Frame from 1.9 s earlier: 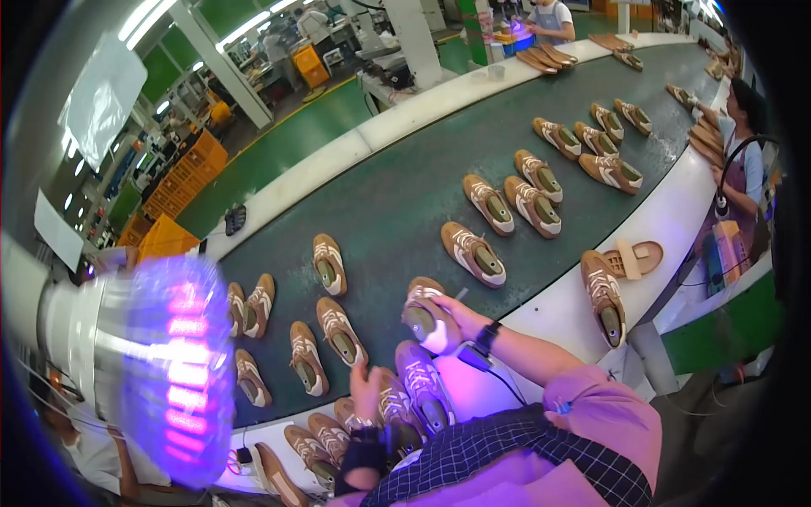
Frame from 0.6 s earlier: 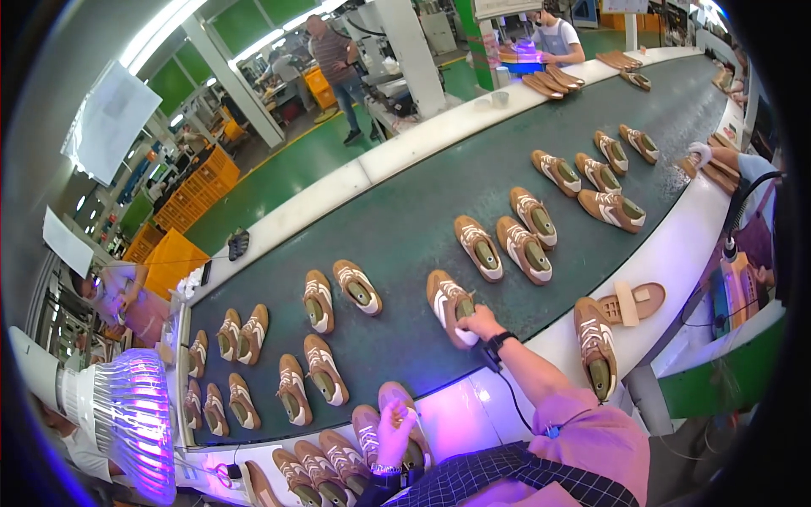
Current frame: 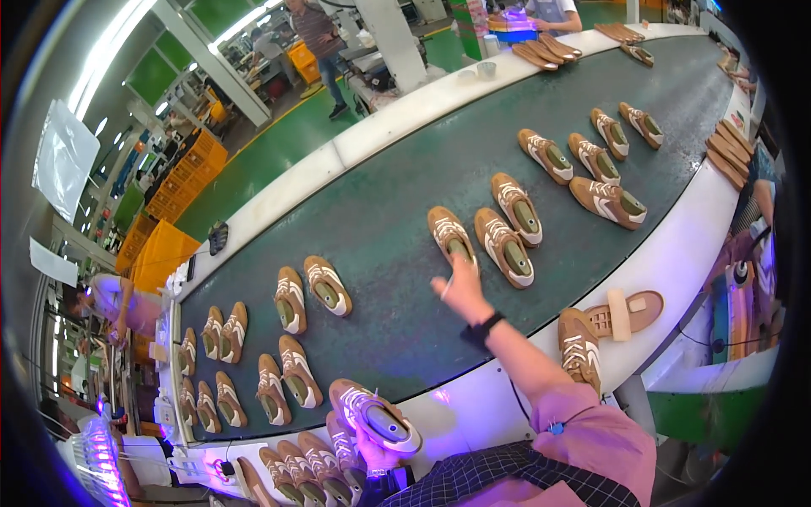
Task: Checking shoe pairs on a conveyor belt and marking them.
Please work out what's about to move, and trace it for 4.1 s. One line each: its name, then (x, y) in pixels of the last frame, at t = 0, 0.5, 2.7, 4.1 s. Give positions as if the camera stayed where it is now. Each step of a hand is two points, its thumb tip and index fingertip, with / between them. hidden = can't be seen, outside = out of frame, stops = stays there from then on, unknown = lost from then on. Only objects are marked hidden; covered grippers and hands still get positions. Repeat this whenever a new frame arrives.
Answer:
tan sneaker with white stripes: (374, 416) (384, 405) (307, 457) (312, 454)
tan sneaker with white stripes: (452, 241) (454, 258) hidden (336, 476)
left hand: (353, 413)/(373, 398) (367, 418)/(393, 404) (326, 463)/(334, 446) (325, 463)/(351, 435)
right hand: (437, 279)/(454, 254) (466, 269)/(467, 260) (419, 452)/(414, 406) (395, 455)/(394, 419)

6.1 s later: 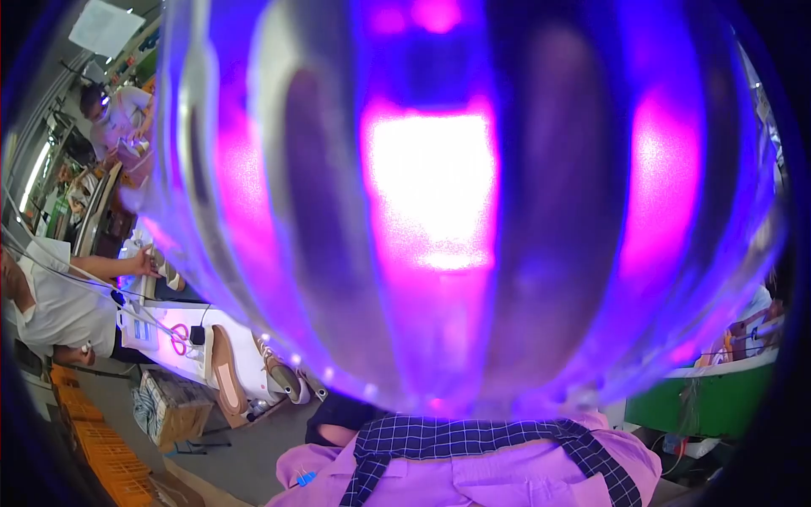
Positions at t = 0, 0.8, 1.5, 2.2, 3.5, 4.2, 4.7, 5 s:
tan sneaker with white stripes: hidden hidden hidden (395, 265) (390, 225) stops
tan sneaker with white stripes: hidden hidden hidden (470, 291) (421, 154) stops
tan sneaker with white stripes: hidden hidden hidden (547, 203) (547, 176) (494, 246) (467, 258) (478, 267)
tan sneaker with white stripes: hidden hidden hidden (554, 179) (554, 179) (554, 179) (546, 184) (545, 214)
thin silver marking pen: hidden hidden hidden hidden (529, 235) (551, 234) (565, 233) (573, 233)
left hand: (356, 293)/(363, 284) (358, 293)/(363, 284) (355, 298)/(358, 287) (377, 256)/(403, 252) (351, 255)/(344, 245) (443, 263)/(450, 262) (432, 287)/(452, 278) (442, 299)/(456, 281)
right hand: (498, 272)/(487, 260) (495, 271)/(485, 261) (494, 274)/(486, 267) (482, 285)/(460, 276) (527, 219)/(537, 214) (492, 287)/(479, 279) (543, 198)/(555, 192) (558, 233)/(552, 226)

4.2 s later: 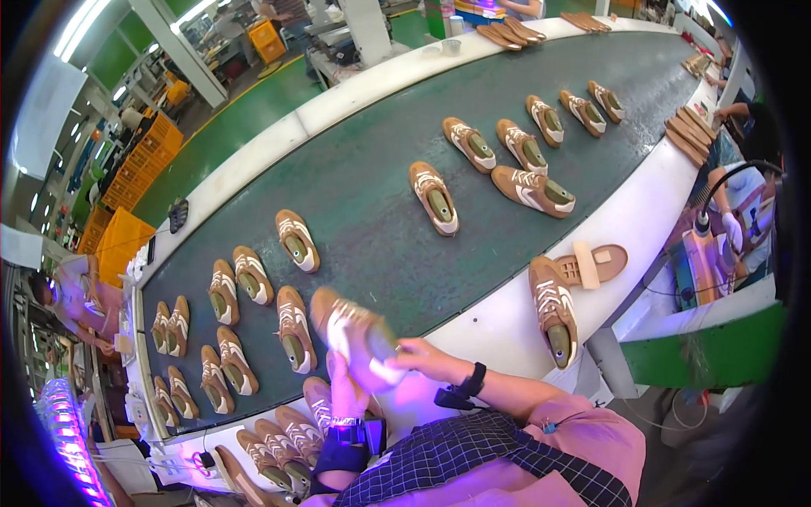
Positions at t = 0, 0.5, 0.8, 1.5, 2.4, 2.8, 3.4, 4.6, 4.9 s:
tan sneaker with white stripes: (355, 336) (325, 365) (326, 379) (288, 454) (309, 453) hidden hidden hidden (304, 430)
tan sneaker with white stripes: (433, 198) (439, 196) (440, 238) (334, 410) (376, 427) hidden hidden hidden (382, 398)
thin silver marking pen: (451, 260) (470, 249) (480, 243) (363, 389) hidden hidden hidden hidden hidden
left hand: (336, 354)/(352, 342) (322, 389)/(355, 361) (328, 403)/(354, 367) (313, 458)/(317, 420) (325, 446)/(325, 407) unknown
right hand: (389, 361)/(382, 351) (441, 213)/(454, 198) (462, 252)/(455, 245) (393, 433)/(348, 386) (395, 424)/(374, 381) (378, 411)/(356, 385) (382, 400)/(357, 382) (381, 419)/(359, 400) (388, 384)/(372, 371)

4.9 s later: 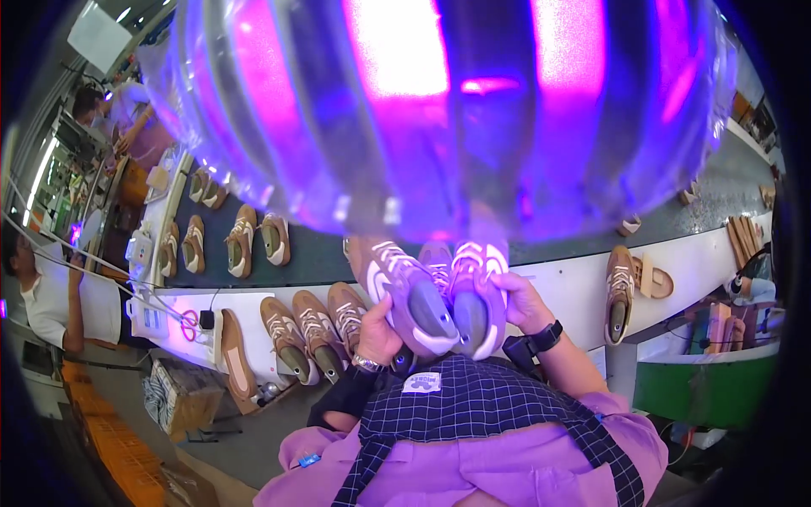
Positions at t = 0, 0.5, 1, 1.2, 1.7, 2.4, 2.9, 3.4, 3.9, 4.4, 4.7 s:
tan sneaker with white stripes: (403, 292) hidden hidden hidden hidden hidden (370, 289) (363, 285) (364, 293) (374, 292) (409, 248)
tan sneaker with white stripes: (479, 292) hidden hidden hidden hidden hidden (508, 258) (516, 252) (516, 251) (520, 251) (516, 272)
left hand: (386, 296)/(398, 280) (365, 282)/(370, 267) (370, 283)/(377, 269) (370, 280)/(374, 270) (374, 281)/(379, 271) (366, 286)/(368, 273) (372, 286)/(369, 272) (362, 298)/(360, 272) (363, 306)/(355, 280) (367, 303)/(363, 282) (396, 236)/(406, 219)
right hand: (494, 278)/(473, 267) (512, 259)/(502, 249) (509, 260)/(499, 251) (508, 260)/(499, 252) (506, 263)/(497, 255) (513, 256)/(506, 247) (506, 264)/(507, 256) (520, 269)/(523, 249) (517, 270)/(523, 244) (521, 266)/(526, 242) (537, 260)/(518, 253)

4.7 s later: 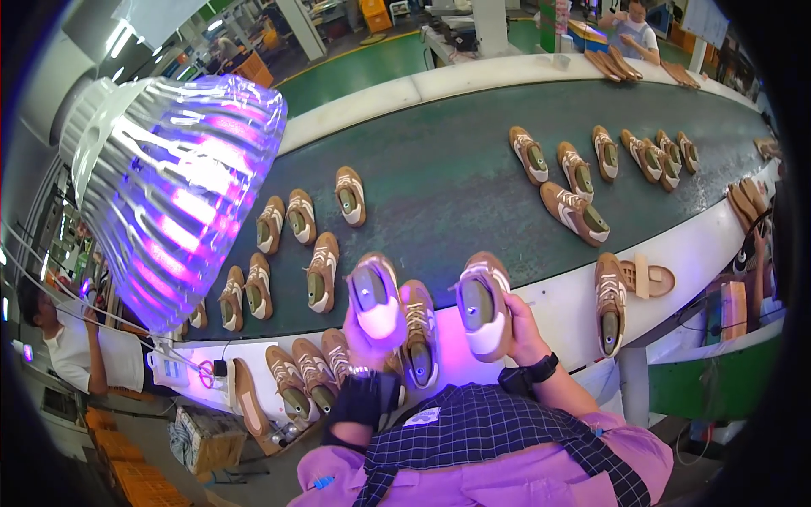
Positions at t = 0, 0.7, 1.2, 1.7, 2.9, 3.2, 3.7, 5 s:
tan sneaker with white stripes: (375, 298) (384, 247) (384, 244) (368, 257) stops
tan sneaker with white stripes: (485, 305) (465, 253) (403, 180) (387, 185) stops
tan sneaker with white stripes: (528, 153) (528, 153) (528, 153) (521, 158) (480, 318) (458, 317) (429, 330) (475, 291)
tan sneaker with white stripes: (418, 333) (418, 333) (418, 333) (418, 333) (426, 326) (404, 328) (378, 346) (370, 326)
thin silver marking pen: (527, 304) (500, 242) hidden hidden hidden hidden hidden hidden
left hand: (363, 289)/(373, 272) (386, 264)/(364, 258) (392, 273)/(367, 256) (376, 288)/(357, 273) (427, 351)/(410, 327) (395, 374)/(384, 329) (374, 395)/(358, 348) (348, 329)/(353, 311)
right hand: (504, 291)/(486, 286) (478, 238)/(461, 240) (412, 194)/(419, 195) (521, 172)/(535, 167) (490, 333)/(486, 314) (491, 343)/(465, 314) (471, 358)/(441, 326) (491, 281)/(478, 271)

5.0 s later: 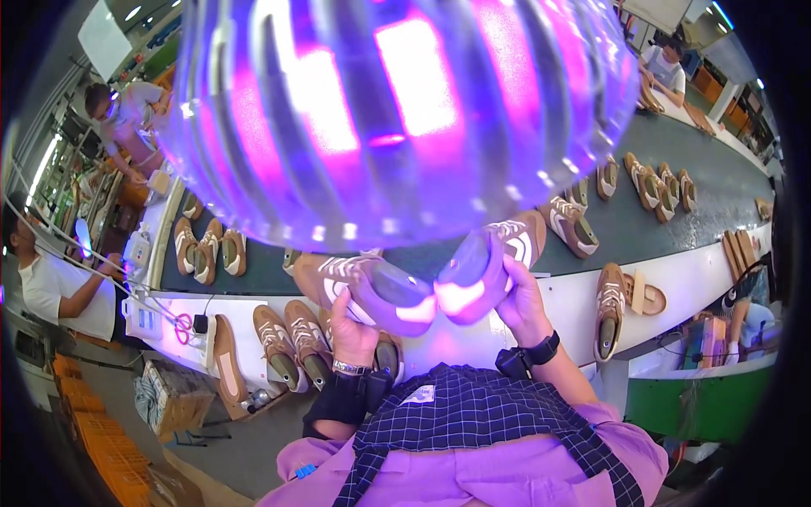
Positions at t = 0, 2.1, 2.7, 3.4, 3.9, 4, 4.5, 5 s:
tan sneaker with white stripes: (490, 266) (505, 272) (504, 272) (500, 280) (490, 322) (492, 325) (508, 305) (452, 159)
tan sneaker with white stripes: (367, 292) (383, 293) (371, 295) (389, 300) (427, 316) (419, 296) (400, 227) (399, 233)
left hand: (344, 291)/(352, 272) (351, 294)/(358, 283) (351, 295)/(361, 284) (362, 296)/(375, 283) (412, 302)/(435, 297) (406, 286)/(428, 283) (414, 245)/(380, 239) (415, 260)/(383, 245)
right hand: (508, 258)/(493, 247) (511, 274)/(504, 261) (507, 271)/(503, 261) (516, 275)/(505, 267) (499, 304)/(478, 303) (505, 310)/(485, 310) (526, 308)/(505, 310) (459, 166)/(450, 173)

